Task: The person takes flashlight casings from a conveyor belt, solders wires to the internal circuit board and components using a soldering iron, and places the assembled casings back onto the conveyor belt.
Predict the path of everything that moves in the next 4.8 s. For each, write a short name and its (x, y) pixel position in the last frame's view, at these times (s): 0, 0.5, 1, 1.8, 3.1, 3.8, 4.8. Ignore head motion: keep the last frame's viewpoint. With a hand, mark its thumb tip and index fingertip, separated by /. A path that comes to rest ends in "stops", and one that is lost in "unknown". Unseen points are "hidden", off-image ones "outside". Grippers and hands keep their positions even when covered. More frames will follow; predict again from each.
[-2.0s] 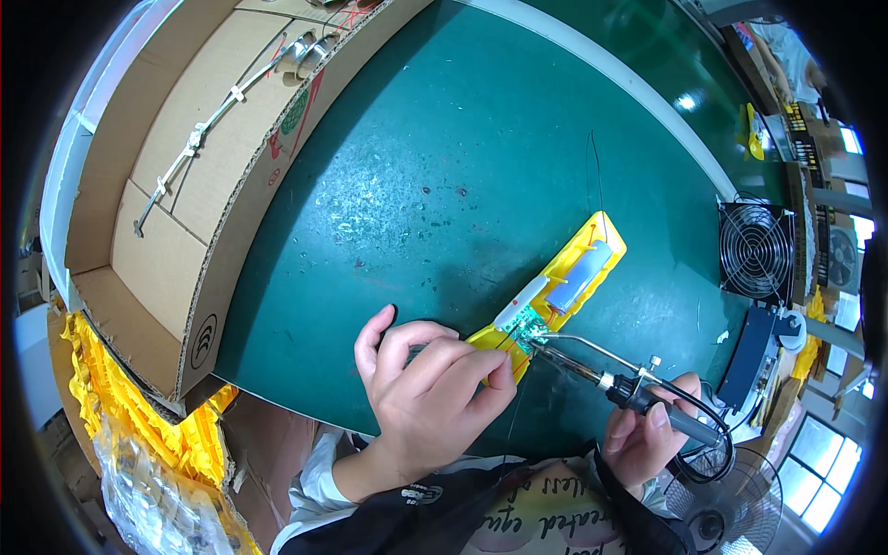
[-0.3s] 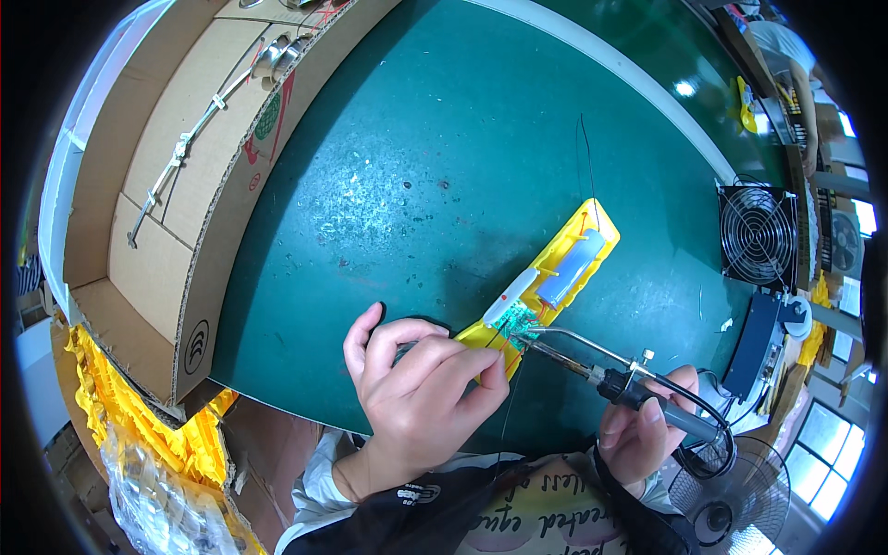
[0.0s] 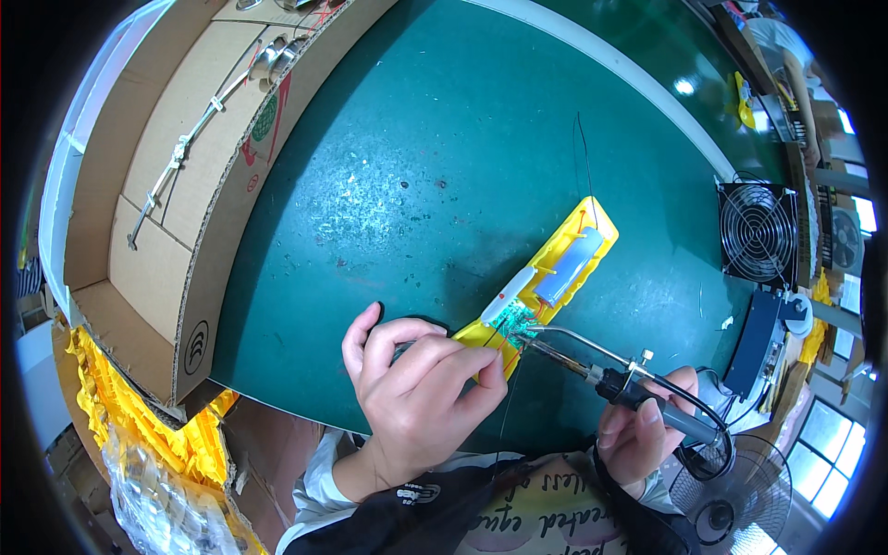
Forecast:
soldering iron: (629, 391) (627, 392) (626, 392) (645, 396) (704, 351) stops
yellow flashlight casing: (540, 287) (540, 287) (540, 287) (540, 287) outside outside outside
yellow flashlight casing: (744, 100) (744, 100) (744, 100) (744, 100) (744, 100) (744, 100) (663, 101)
silver reflector cup with wires: hidden hidden hidden hidden (476, 8) outside outside

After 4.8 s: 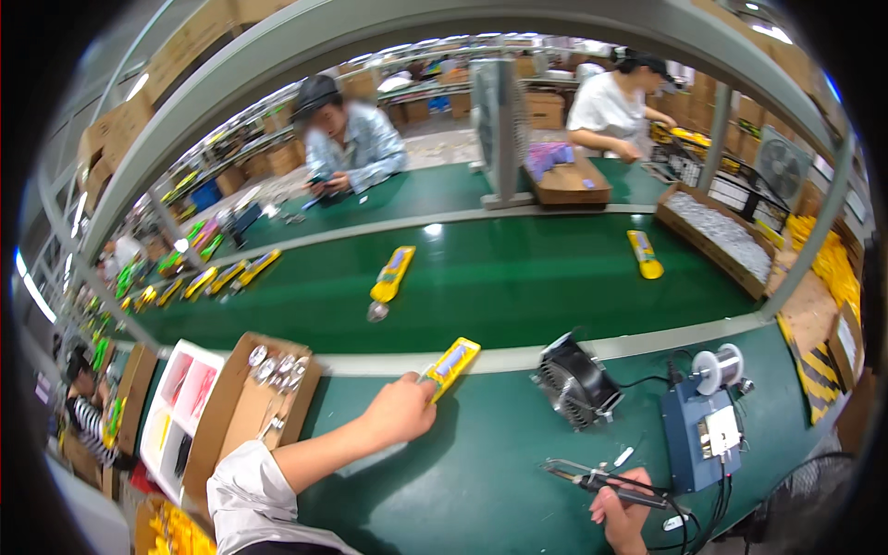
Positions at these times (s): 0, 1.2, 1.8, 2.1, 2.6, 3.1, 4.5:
soldering iron: (606, 486) (609, 470) (627, 482) (614, 487) (607, 483) (583, 492) (449, 480)
yellow flashlight casing: (447, 370) (385, 502) stops
silver reflector cup with wires: hidden (272, 431) (337, 519) (335, 518) (343, 528) (352, 539) hidden
left hand: (428, 407)/(427, 396) (279, 443)/(273, 438) (352, 518)/(336, 506) (342, 510)/(340, 510) (349, 520)/(350, 514) (365, 526)/(359, 525) (384, 545)/(377, 546)
right hand: (600, 491)/(609, 483) (615, 468)/(621, 464) (629, 477)/(633, 472) (615, 482)/(626, 479) (611, 480)/(619, 477) (595, 485)/(596, 480) (444, 474)/(465, 463)

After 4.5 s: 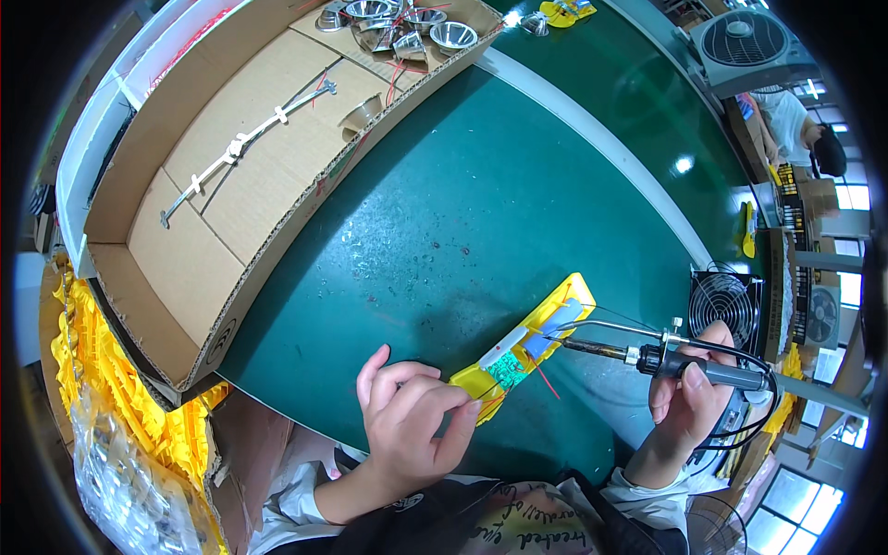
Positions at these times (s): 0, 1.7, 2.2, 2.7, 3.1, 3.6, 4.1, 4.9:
soldering iron: (669, 364) (623, 358) (623, 361) (623, 360) (635, 366) (642, 336) (632, 305) (637, 367)
right hand: (695, 363)/(695, 352) (644, 349)/(637, 341) (644, 350)/(646, 346) (643, 350)/(645, 347) (655, 357)/(655, 352) (664, 330)/(662, 325) (649, 304)/(652, 301) (653, 358)/(660, 350)

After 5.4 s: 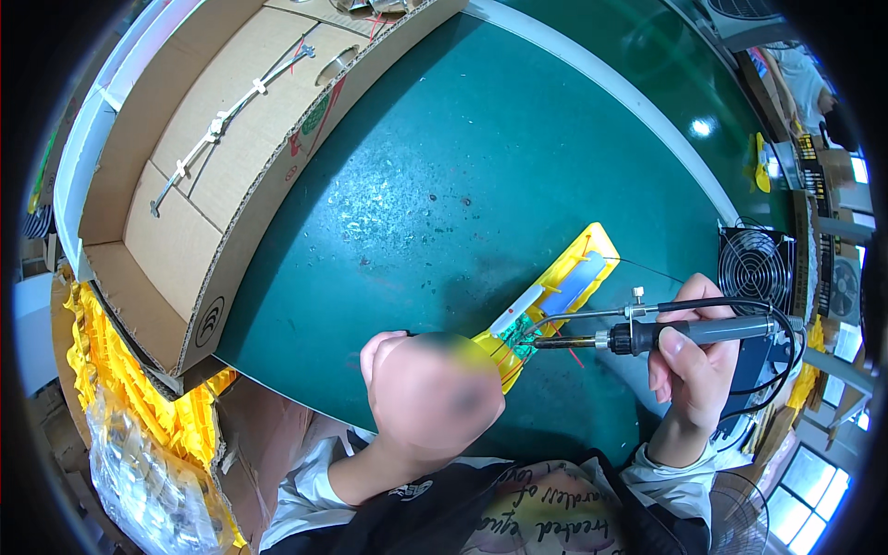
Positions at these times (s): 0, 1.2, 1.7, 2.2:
soldering iron: (649, 337) (718, 349) (749, 376) (706, 384)
yellow flashlight casing: (544, 305) (544, 305) (538, 302) (596, 81)
left hand: (480, 376)/(480, 377) (476, 363)/(475, 362) (494, 369)/(487, 310) (584, 127)/(563, 87)
right hand: (664, 329)/(675, 321) (755, 356)/(753, 339) (759, 383)/(760, 379) (702, 383)/(709, 378)

